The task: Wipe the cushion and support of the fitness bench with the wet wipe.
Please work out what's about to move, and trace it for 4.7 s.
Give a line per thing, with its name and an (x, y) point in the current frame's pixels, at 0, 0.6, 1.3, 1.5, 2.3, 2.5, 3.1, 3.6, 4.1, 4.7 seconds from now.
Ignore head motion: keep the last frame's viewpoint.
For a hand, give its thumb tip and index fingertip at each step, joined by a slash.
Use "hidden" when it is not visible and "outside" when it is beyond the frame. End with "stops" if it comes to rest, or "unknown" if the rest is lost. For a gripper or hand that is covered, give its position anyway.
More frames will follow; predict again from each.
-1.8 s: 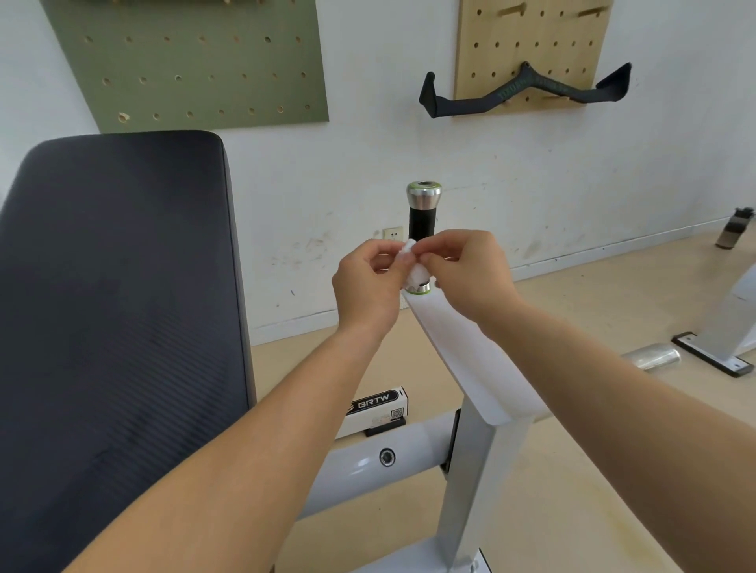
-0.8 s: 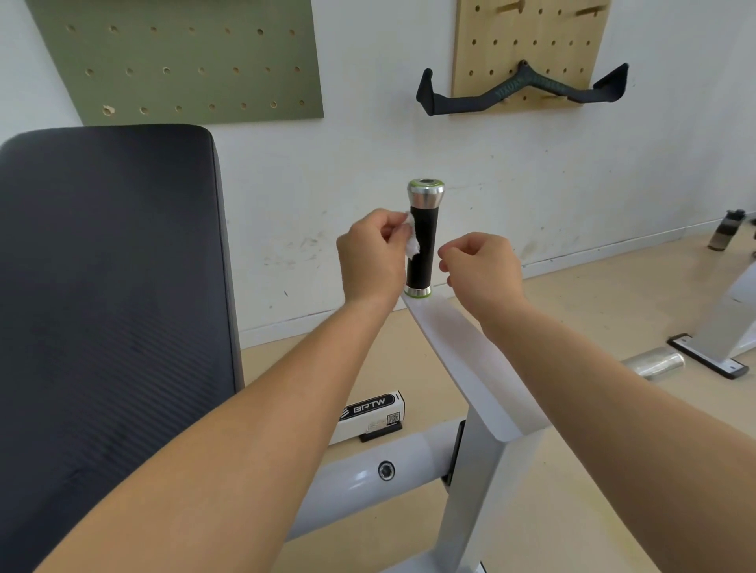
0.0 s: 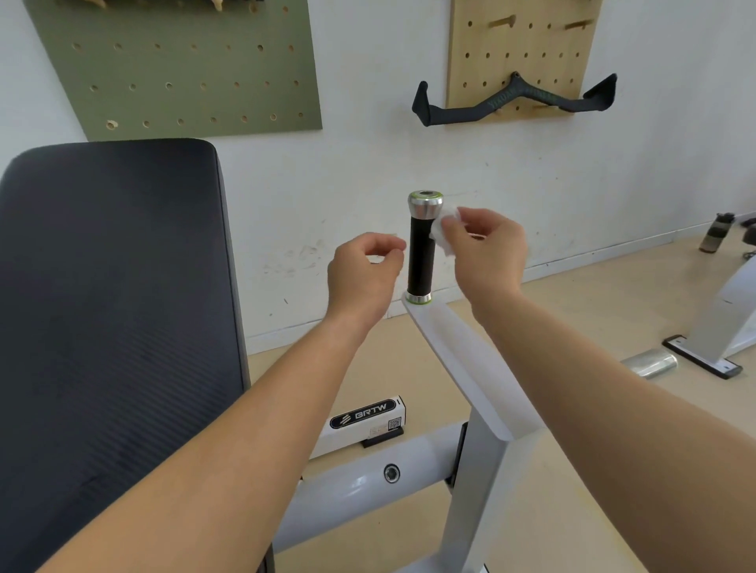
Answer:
white wet wipe: (444, 230) (441, 229) (436, 244) (436, 270) (425, 235) (430, 245) (414, 261) (439, 346) (527, 558) (496, 548)
left hand: (394, 252)/(406, 245) (380, 271)/(394, 265) (375, 275)/(388, 269) (390, 280)/(397, 275) (415, 225)/(411, 227) (419, 247)/(415, 252) (404, 267)/(413, 268) (424, 345)/(421, 333) (478, 530)/(498, 528) (478, 521)/(478, 508)
right hand: (452, 216)/(449, 214) (452, 220)/(441, 224) (442, 232)/(438, 233) (439, 261)/(440, 267) (461, 259)/(435, 251) (461, 274)/(439, 270) (468, 276)/(444, 271) (446, 325)/(428, 319) (573, 539)/(564, 532) (518, 551)/(488, 494)

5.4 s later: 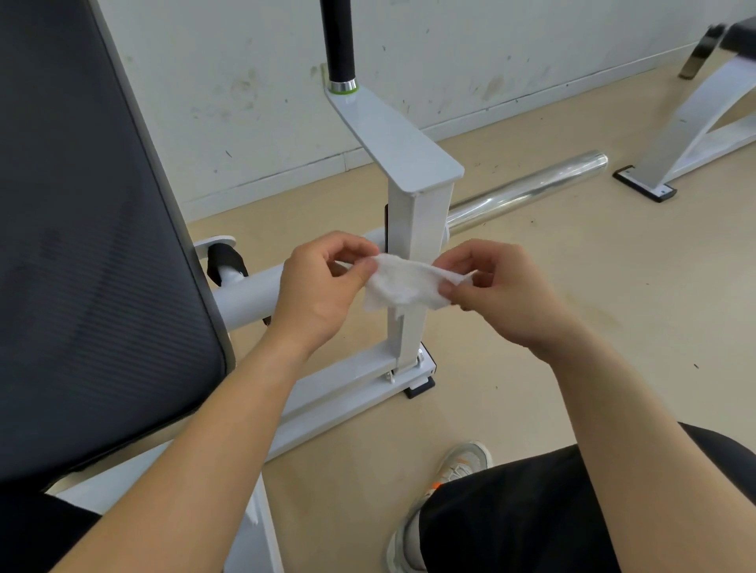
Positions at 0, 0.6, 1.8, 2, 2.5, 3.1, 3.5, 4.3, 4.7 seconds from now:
white wet wipe: (408, 284) (429, 202) (426, 213) (426, 215) (425, 213) (421, 221) (417, 251) (412, 307) (415, 280)
left hand: (372, 263)/(377, 254) (409, 210)/(401, 199) (409, 206)/(395, 201) (404, 208)/(401, 197) (403, 199)/(395, 175) (395, 201)/(391, 176) (393, 234)/(391, 215) (395, 296)/(397, 286) (394, 266)/(404, 267)
right hand: (447, 286)/(437, 276) (447, 202)/(457, 194) (449, 268)/(448, 199) (441, 269)/(448, 198) (438, 262)/(455, 196) (433, 262)/(449, 195) (427, 292)/(441, 230) (423, 351)/(430, 296) (422, 311)/(441, 257)

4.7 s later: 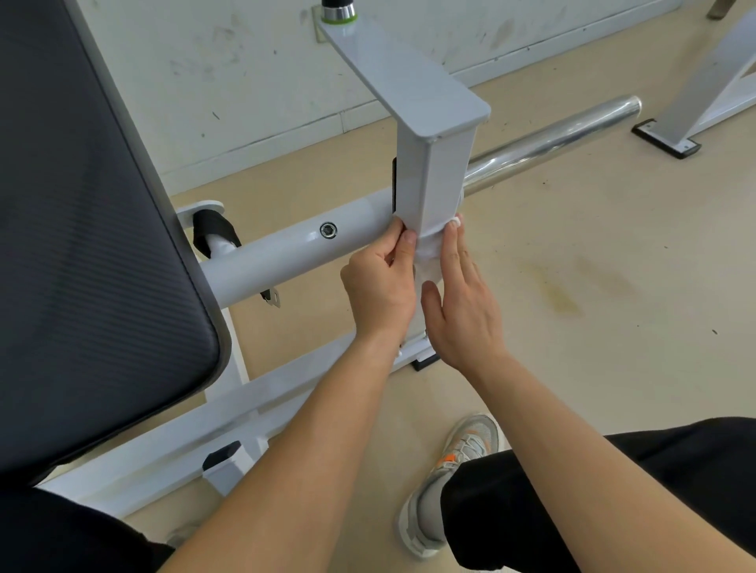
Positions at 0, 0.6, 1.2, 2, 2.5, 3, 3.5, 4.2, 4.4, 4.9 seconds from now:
white wet wipe: (428, 246) (422, 285) (416, 319) (418, 289) (412, 320) (409, 330) (420, 340) (473, 156) (459, 199) (456, 205)
left hand: (404, 231)/(414, 232) (399, 271)/(405, 265) (398, 308)/(406, 306) (401, 280)/(405, 266) (399, 310)/(404, 302) (394, 315)/(397, 321) (420, 318)/(407, 314) (382, 218)/(393, 213) (374, 232)/(386, 226) (370, 259)/(382, 252)
right hand: (435, 281)/(456, 220) (433, 326)/(444, 271) (417, 348)/(434, 304) (432, 284)/(444, 261) (428, 312)/(421, 309) (425, 324)/(422, 335) (438, 322)/(414, 338) (478, 171)/(450, 155) (455, 244)/(451, 181) (454, 247)/(450, 185)

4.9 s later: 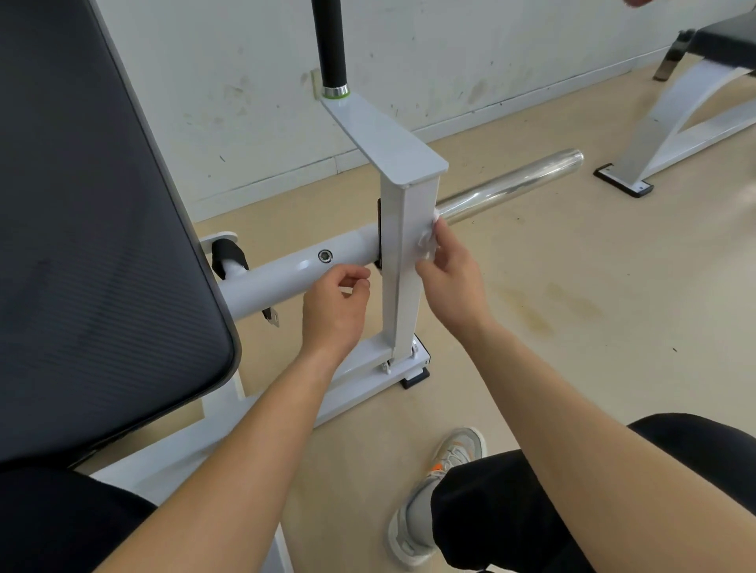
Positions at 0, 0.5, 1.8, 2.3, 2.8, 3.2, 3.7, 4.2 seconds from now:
white wet wipe: (429, 236) (422, 265) (410, 341) (414, 322) (386, 365) (364, 373) (384, 358) (326, 391)
left hand: (360, 280)/(369, 275) (355, 303)/(367, 299) (362, 342)/(368, 350) (342, 354)/(347, 365) (326, 407)/(326, 414) (299, 416)/(305, 419) (309, 404)/(313, 408) (276, 417)/(272, 410)
right hand: (428, 270)/(424, 221) (416, 278)/(411, 251) (410, 353)/(401, 332) (421, 320)/(419, 320) (388, 368)/(390, 367) (364, 377)/(361, 381) (388, 363)/(384, 365) (327, 390)/(326, 387)

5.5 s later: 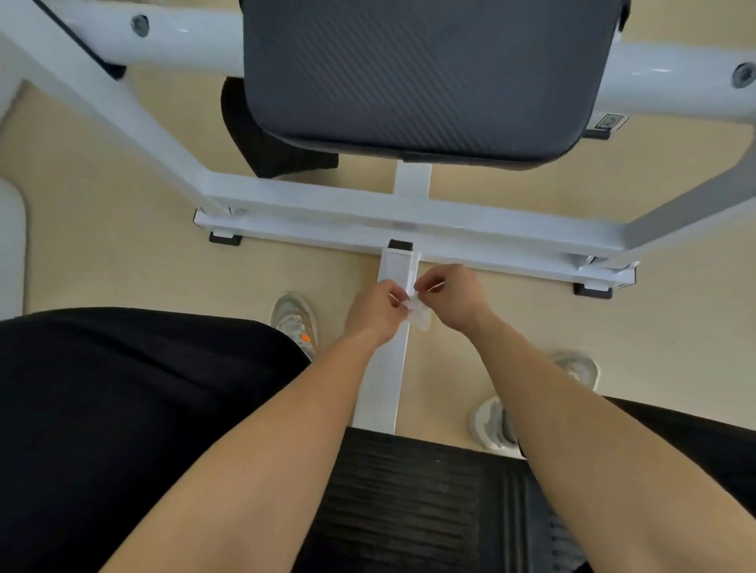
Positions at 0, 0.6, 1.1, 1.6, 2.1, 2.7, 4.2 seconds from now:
white wet wipe: (417, 308) (383, 328) (383, 337) (384, 331) (382, 357) (380, 335) (401, 290)
left hand: (405, 306)/(405, 302) (373, 328)/(371, 323) (366, 359)/(372, 338) (368, 354)/(379, 322) (362, 378)/(382, 352) (363, 358)/(379, 330) (397, 290)/(390, 288)
right hand: (427, 295)/(416, 293) (407, 343)/(394, 333) (400, 378)/(398, 347) (396, 371)/(392, 333) (404, 395)/(390, 360) (400, 370)/(383, 335) (408, 289)/(407, 286)

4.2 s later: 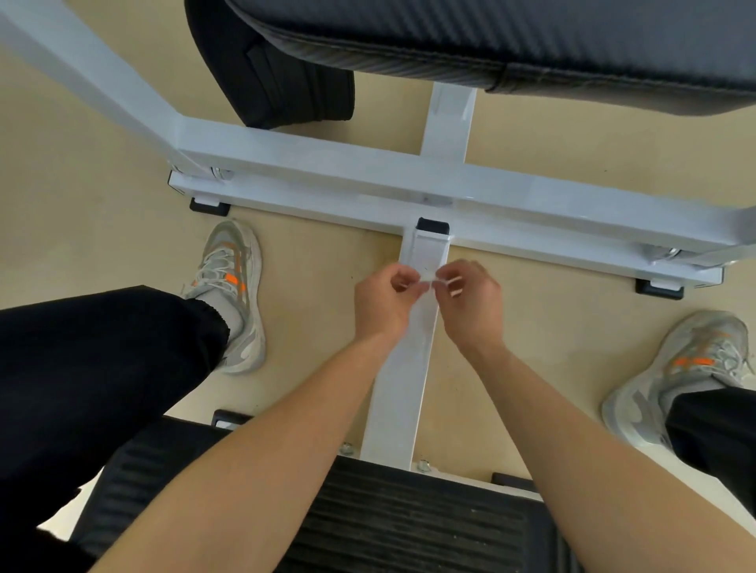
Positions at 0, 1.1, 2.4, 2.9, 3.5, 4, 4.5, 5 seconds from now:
white wet wipe: (431, 285) (416, 293) (407, 246) (402, 266) (455, 264) (449, 243) (410, 285) (269, 231)
left hand: (425, 285)/(417, 282) (404, 285)/(400, 287) (401, 249)/(406, 241) (396, 266)/(403, 263) (394, 271)/(406, 273) (388, 258)/(398, 268) (374, 284)/(381, 270) (267, 240)/(259, 236)
right hand: (440, 283)/(439, 280) (429, 290)/(431, 290) (439, 307)/(421, 298) (438, 299)/(425, 280) (463, 263)/(464, 244) (459, 254)/(448, 247) (429, 287)/(426, 271) (286, 233)/(272, 228)

